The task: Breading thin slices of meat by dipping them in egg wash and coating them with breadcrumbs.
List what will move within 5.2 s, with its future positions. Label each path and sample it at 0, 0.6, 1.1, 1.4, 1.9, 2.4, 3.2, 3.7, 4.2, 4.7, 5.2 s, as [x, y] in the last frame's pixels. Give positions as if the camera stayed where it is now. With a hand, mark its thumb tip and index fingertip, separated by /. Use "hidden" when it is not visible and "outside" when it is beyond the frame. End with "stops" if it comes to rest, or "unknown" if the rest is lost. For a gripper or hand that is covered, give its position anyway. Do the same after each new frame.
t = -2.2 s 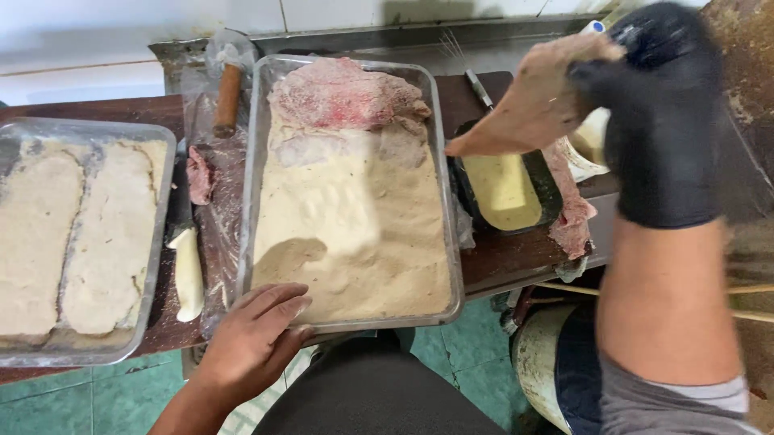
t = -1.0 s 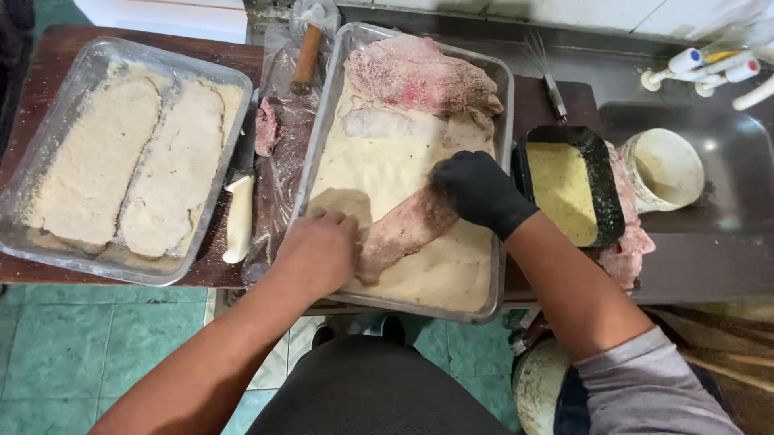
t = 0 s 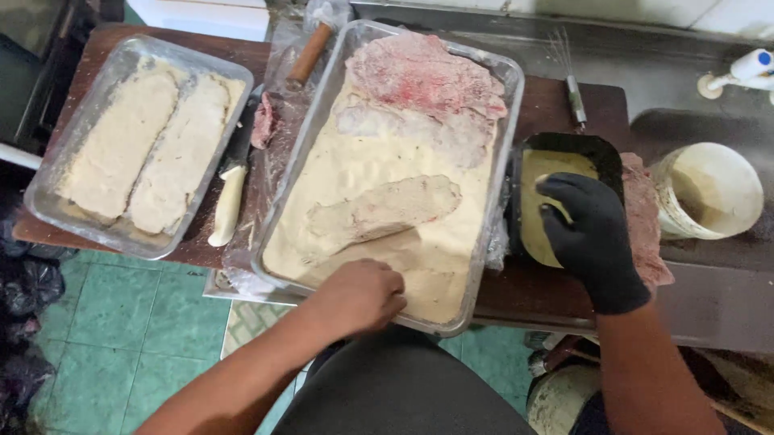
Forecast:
thin meat slice: [385, 209] [385, 209] [385, 209] [385, 209] [385, 209] [385, 209] [385, 209] [385, 209] [385, 209] [385, 209] [402, 224]
left hand: [397, 298]/[389, 289] [469, 230]/[464, 226] [386, 194]/[352, 204] [371, 194]/[340, 207] [423, 252]/[431, 192] [459, 248]/[469, 191] [374, 212]/[359, 222] [431, 209]/[415, 215] [482, 198]/[474, 207] [455, 182]/[444, 171] [440, 210]/[438, 195]
right hand: [540, 216]/[538, 195] [563, 237]/[568, 217] [559, 238]/[564, 219] [563, 245]/[572, 230] [588, 263]/[648, 258] [607, 266]/[657, 260] [598, 256]/[637, 247] [600, 275]/[640, 264] [611, 272]/[659, 262] [606, 271]/[652, 262] [617, 268]/[661, 259]

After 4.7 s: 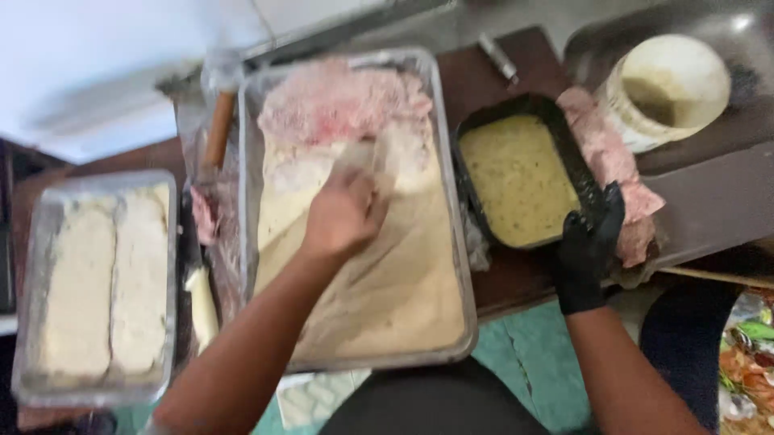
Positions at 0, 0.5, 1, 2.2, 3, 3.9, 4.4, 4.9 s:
thin meat slice: [351, 254] [352, 263] [213, 229] [379, 235] [379, 235] [330, 239] [357, 261] [364, 259]
left hand: [387, 197]/[373, 191] [383, 232]/[376, 217] [216, 207]/[202, 186] [454, 252]/[426, 205] [430, 240]/[409, 188] [372, 291]/[363, 274] [320, 275]/[309, 249] [347, 164]/[358, 176]
right hand: [572, 214]/[610, 188] [580, 208]/[617, 182] [573, 201]/[607, 179] [565, 202]/[601, 175] [568, 204]/[607, 178] [400, 285]/[384, 262] [431, 310]/[414, 292] [430, 308]/[413, 296]

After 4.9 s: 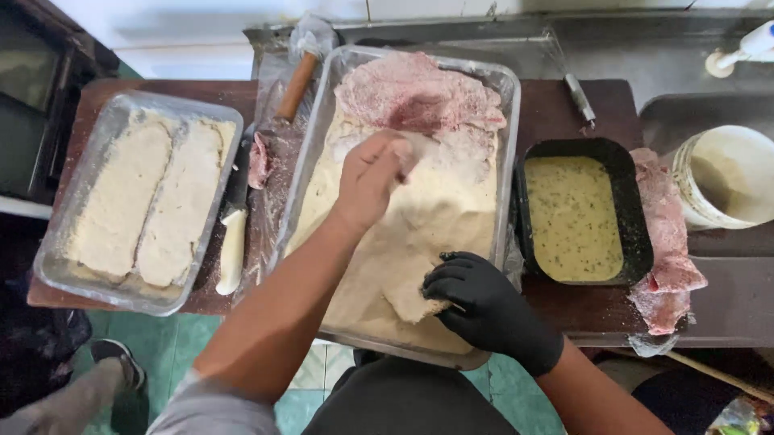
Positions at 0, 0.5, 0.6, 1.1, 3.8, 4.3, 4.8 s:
thin meat slice: [665, 236] [665, 236] [665, 236] [665, 236] [649, 242] [691, 247] outside
left hand: [406, 154]/[411, 169] [439, 200]/[432, 161] [450, 201]/[444, 144] [422, 288]/[398, 238] unknown
right hand: [441, 314]/[430, 297] [444, 310]/[434, 294] [445, 308]/[435, 292] [425, 275]/[411, 252] [653, 181]/[659, 167] [711, 197]/[725, 176] outside

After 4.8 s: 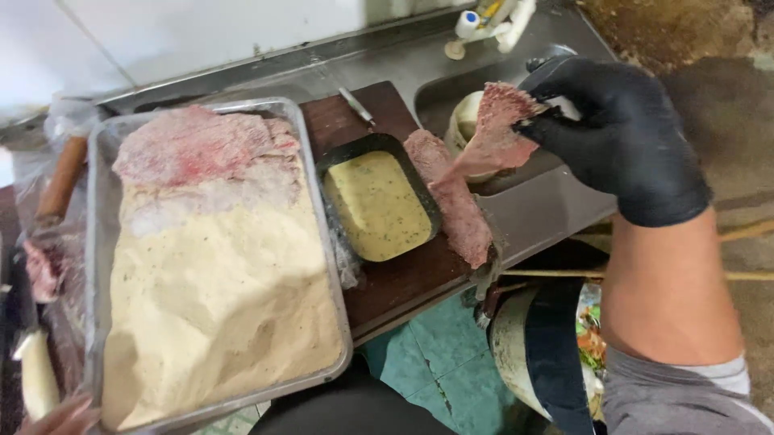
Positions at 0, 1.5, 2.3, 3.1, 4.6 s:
thin meat slice: [486, 147] [349, 191] [364, 204] [357, 173] [390, 188]
right hand: [523, 128]/[525, 95] [360, 204]/[359, 201] [343, 174]/[318, 158] [384, 146]/[382, 125] [424, 140]/[427, 120]

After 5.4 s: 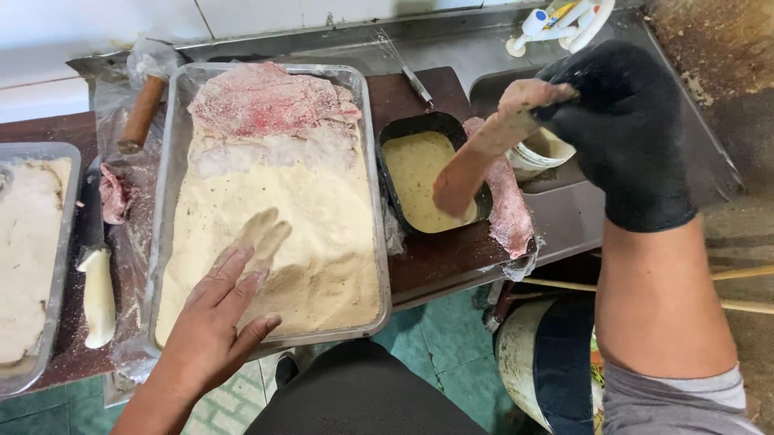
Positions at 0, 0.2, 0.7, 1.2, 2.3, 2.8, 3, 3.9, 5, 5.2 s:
thin meat slice: [486, 145] [488, 160] [490, 150] [455, 129] [280, 239] [272, 216] [289, 247] [274, 234] stops
left hand: [274, 318]/[259, 273] [274, 319]/[257, 276] [268, 323]/[253, 279] [232, 328]/[219, 281] [227, 269]/[223, 244] [216, 267]/[213, 259] [228, 297]/[223, 279] [302, 185]/[295, 168] [240, 238]/[229, 216] [298, 257]/[289, 206]
right hand: [548, 125]/[562, 100] [543, 158]/[552, 127] [550, 144]/[559, 112] [517, 98]/[524, 61] [322, 195]/[302, 185] [321, 179]/[308, 179] [356, 204]/[341, 199] [450, 213]/[480, 181] stops

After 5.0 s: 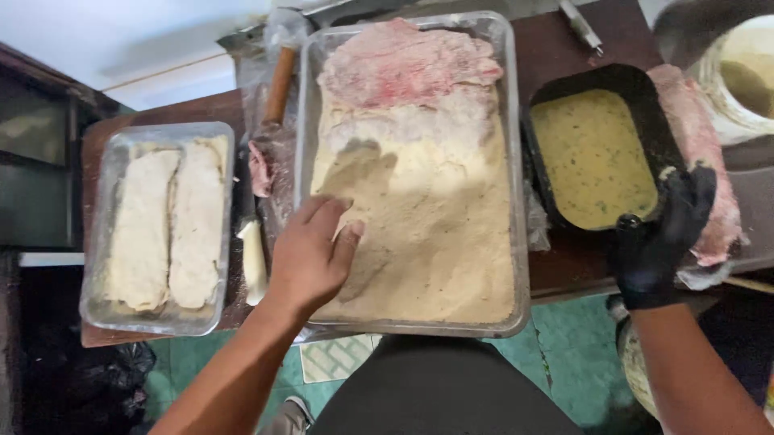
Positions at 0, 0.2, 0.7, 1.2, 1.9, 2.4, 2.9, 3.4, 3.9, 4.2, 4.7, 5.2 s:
thin meat slice: [387, 236] [387, 236] [387, 236] [387, 236] [387, 236] [387, 236] [387, 236] [387, 236] [387, 236] [396, 222] [313, 159] [411, 213]
left hand: [365, 232]/[355, 207] [422, 254]/[414, 198] [457, 190]/[460, 197] [463, 166]/[463, 183] [449, 179]/[443, 191] [399, 243]/[388, 256] [462, 289]/[456, 269] [456, 251]/[464, 191] [448, 196]/[432, 166] [424, 197]/[431, 182] [321, 161]/[315, 136] [394, 263]/[381, 233]
right hand: [625, 212]/[672, 172] [625, 212]/[674, 172] [624, 217]/[677, 178] [621, 215]/[663, 176] [622, 212]/[665, 175] [624, 221]/[659, 182] [628, 217]/[665, 180] [636, 214]/[676, 176] [628, 214]/[669, 177] [631, 213]/[672, 173] [636, 208]/[676, 168] [629, 203]/[666, 167]

